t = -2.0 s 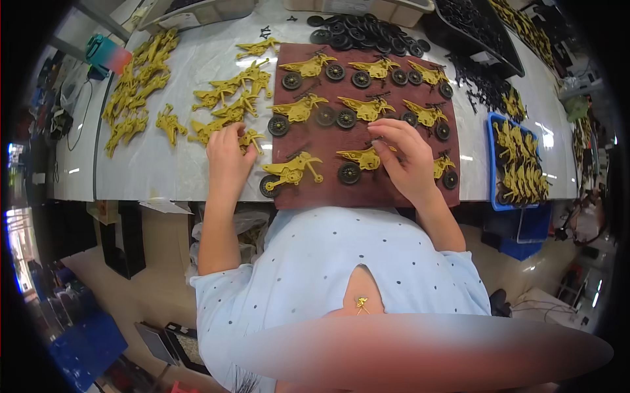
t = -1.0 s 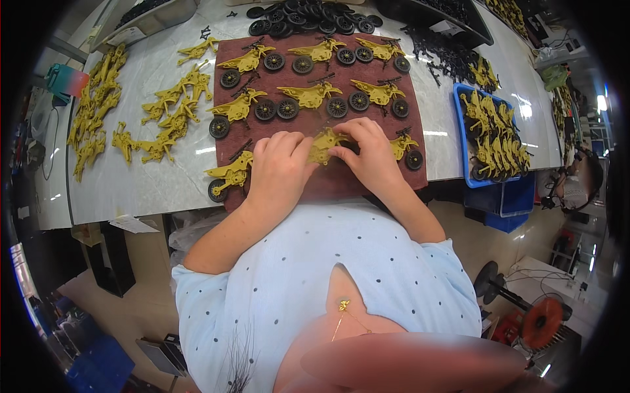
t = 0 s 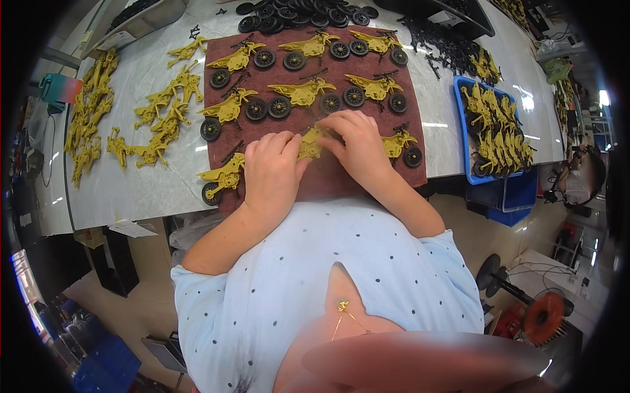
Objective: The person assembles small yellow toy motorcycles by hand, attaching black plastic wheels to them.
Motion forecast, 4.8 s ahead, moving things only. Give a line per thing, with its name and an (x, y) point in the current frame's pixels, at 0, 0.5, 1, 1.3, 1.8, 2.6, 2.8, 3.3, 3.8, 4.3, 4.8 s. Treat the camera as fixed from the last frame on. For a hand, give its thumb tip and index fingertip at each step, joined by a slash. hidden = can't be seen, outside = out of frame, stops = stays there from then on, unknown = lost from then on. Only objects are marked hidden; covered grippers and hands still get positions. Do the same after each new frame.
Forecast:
yellow toy motorcycle: (310, 147) (308, 145) (304, 141) (298, 136) (323, 152) (319, 161) (322, 173) (330, 180) (325, 154) (324, 132) (297, 152)
left hand: (304, 163)/(299, 138) (301, 157)/(300, 135) (299, 150)/(297, 132) (298, 147)/(295, 133) (311, 166)/(306, 143) (309, 195)/(301, 164) (315, 185)/(310, 164) (320, 194)/(318, 183) (315, 177)/(312, 149) (320, 176)/(316, 145) (300, 159)/(309, 141)
right hand: (323, 142)/(323, 124) (328, 158)/(315, 141) (314, 144)/(308, 131) (314, 138)/(306, 120) (319, 163)/(319, 135) (317, 173)/(330, 145) (317, 181)/(327, 158) (314, 196)/(330, 167) (341, 174)/(335, 128) (339, 153)/(348, 140) (329, 170)/(326, 161)

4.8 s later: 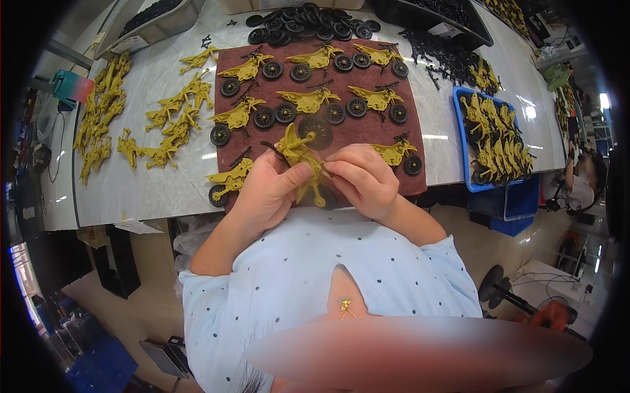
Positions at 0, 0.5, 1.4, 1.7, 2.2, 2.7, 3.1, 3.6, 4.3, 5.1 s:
yellow toy motorcycle: (301, 157) (296, 160) (325, 156) (321, 161) (323, 170) (325, 177) (324, 177) (323, 177) (316, 150) (313, 160)
left hand: (304, 163)/(313, 148) (309, 165)/(313, 150) (273, 180)/(290, 131) (307, 178)/(299, 153) (305, 186)/(305, 166) (315, 191)/(313, 172) (311, 190)/(314, 172) (306, 191)/(313, 175) (304, 189)/(300, 178) (236, 188)/(226, 157)
right hand: (331, 175)/(328, 165) (336, 174)/(323, 165) (334, 169)/(336, 132) (325, 178)/(332, 139) (323, 181)/(334, 154) (318, 186)/(325, 162) (317, 186)/(324, 164) (318, 181)/(324, 163) (330, 173)/(330, 163) (355, 171)/(330, 166)

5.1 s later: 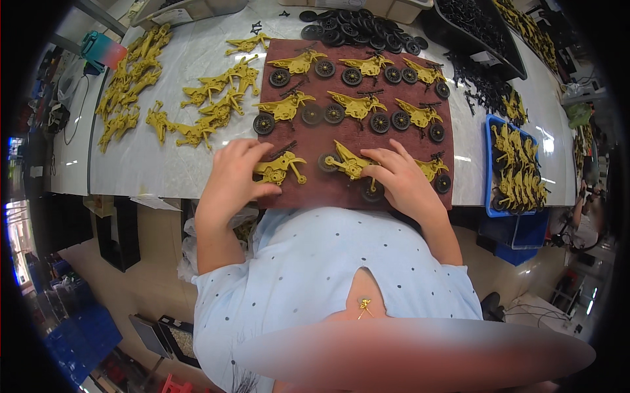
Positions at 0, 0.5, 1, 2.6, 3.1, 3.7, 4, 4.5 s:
yellow toy motorcycle: (352, 164) (341, 152) (337, 158) (342, 154) stops
yellow toy motorcycle: (276, 169) (270, 168) (291, 164) (293, 170) (308, 161) (312, 164) (311, 159) (295, 157)
yellow motorcycle body half: hidden hidden hidden hidden (297, 163) (289, 143) (252, 146) (229, 169)
left hand: (271, 179)/(267, 147) (259, 187)/(266, 149) (277, 180)/(284, 148) (309, 178)/(305, 170) (306, 169)/(294, 167) (299, 146)/(298, 133) (260, 137)/(256, 120) (243, 166)/(238, 149)
right hand: (389, 182)/(368, 173) (368, 167)/(359, 156) (376, 172)/(355, 164) (315, 181)/(316, 168) (326, 164)/(324, 154) (330, 154)/(335, 147) (332, 152)/(339, 148) (317, 152)/(326, 151)

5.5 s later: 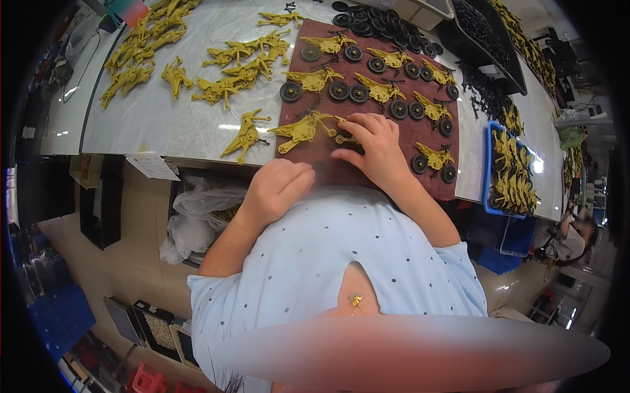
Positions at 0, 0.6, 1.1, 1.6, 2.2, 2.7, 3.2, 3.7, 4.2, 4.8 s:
yellow toy motorcycle: (352, 138) (364, 137) (383, 137) stops
yellow motorcycle body half: (245, 136) (245, 136) (245, 136) (245, 136) (245, 136) (245, 136) (245, 136) (232, 127) (248, 125) (303, 118)
black plastic wheel: hidden hidden hidden (428, 52) (349, 123) (330, 135) (324, 133) (324, 131) (319, 136) (324, 132)
left hand: (302, 179)/(308, 170) (279, 152)/(277, 141) (288, 161)/(283, 143) (288, 161)/(283, 143) (309, 155)/(303, 124) (296, 142)/(294, 119) (291, 142)/(292, 119) (240, 150)/(218, 123) (252, 150)/(241, 120) (286, 136)/(291, 110)
right hand: (342, 148)/(345, 126) (364, 153)/(360, 133) (421, 109)/(420, 98) (427, 54)/(436, 49) (350, 120)/(349, 111) (336, 129)/(335, 123) (327, 125)/(330, 121) (328, 117)/(326, 110) (313, 126)/(312, 119) (339, 103)/(337, 94)

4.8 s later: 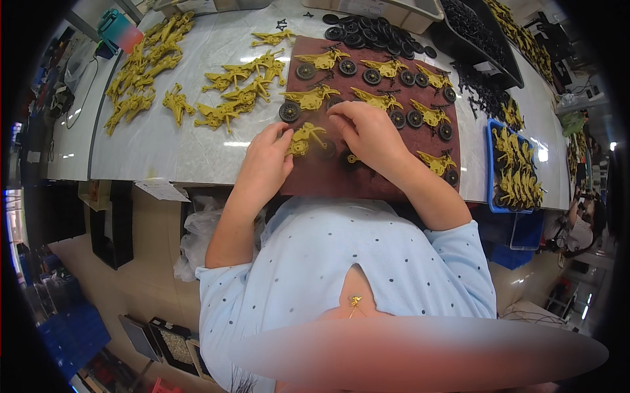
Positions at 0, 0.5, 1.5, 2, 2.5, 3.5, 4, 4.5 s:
yellow toy motorcycle: (303, 143) (304, 143) (331, 159) (338, 173) (349, 150) (364, 156) (364, 170) (359, 172)
black plastic wheel: (324, 150) (324, 150) (344, 148) (356, 170) (370, 143) (382, 156) (392, 182) (389, 189)
left hand: (289, 156)/(291, 129) (293, 159)/(293, 135) (326, 176)/(317, 152) (332, 187)/(332, 167) (329, 173)/(333, 147) (344, 177)/(352, 154) (347, 187)/(356, 169) (343, 192)/(350, 169)
right hand: (336, 120)/(334, 111) (333, 128)/(331, 119) (330, 175)/(330, 142) (337, 189)/(342, 157) (361, 174)/(382, 134) (360, 172)/(366, 144) (366, 182)/(371, 154) (362, 202)/(371, 172)

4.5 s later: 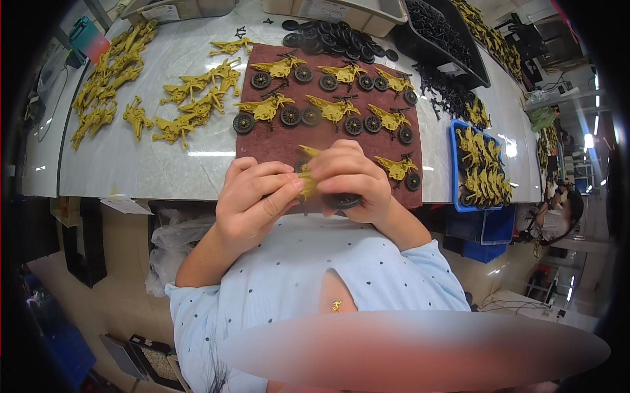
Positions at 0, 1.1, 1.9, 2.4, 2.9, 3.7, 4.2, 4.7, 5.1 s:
yellow toy motorcycle: (313, 152) (313, 152) (313, 152) (313, 152) (313, 152) (313, 152) (313, 152) (313, 152) (330, 161)
yellow toy motorcycle: (309, 184) (301, 161) (294, 178) (291, 178) (292, 178) (298, 178) (300, 177) (265, 165) (260, 158)
black plastic wheel: (343, 198) (336, 151) hidden hidden hidden (334, 187) (331, 167) (288, 176) (279, 175)
black plastic wheel: hidden (265, 167) hidden hidden hidden hidden (267, 195) (236, 175) (232, 167)
left hand: (296, 204)/(299, 182) (280, 181)/(268, 152) (290, 199)/(282, 173) (269, 178)/(268, 161) (277, 186)/(270, 163) (280, 174)/(281, 156) (294, 192)/(291, 173) (251, 178)/(261, 163) (245, 175)/(252, 156)
right hand: (315, 214)/(321, 184) (316, 173)/(318, 142) (303, 191)/(304, 163) (307, 190)/(302, 159) (306, 189)/(305, 160) (306, 195)/(306, 164) (304, 194)/(304, 161) (366, 139)/(363, 127) (342, 180)/(335, 149)

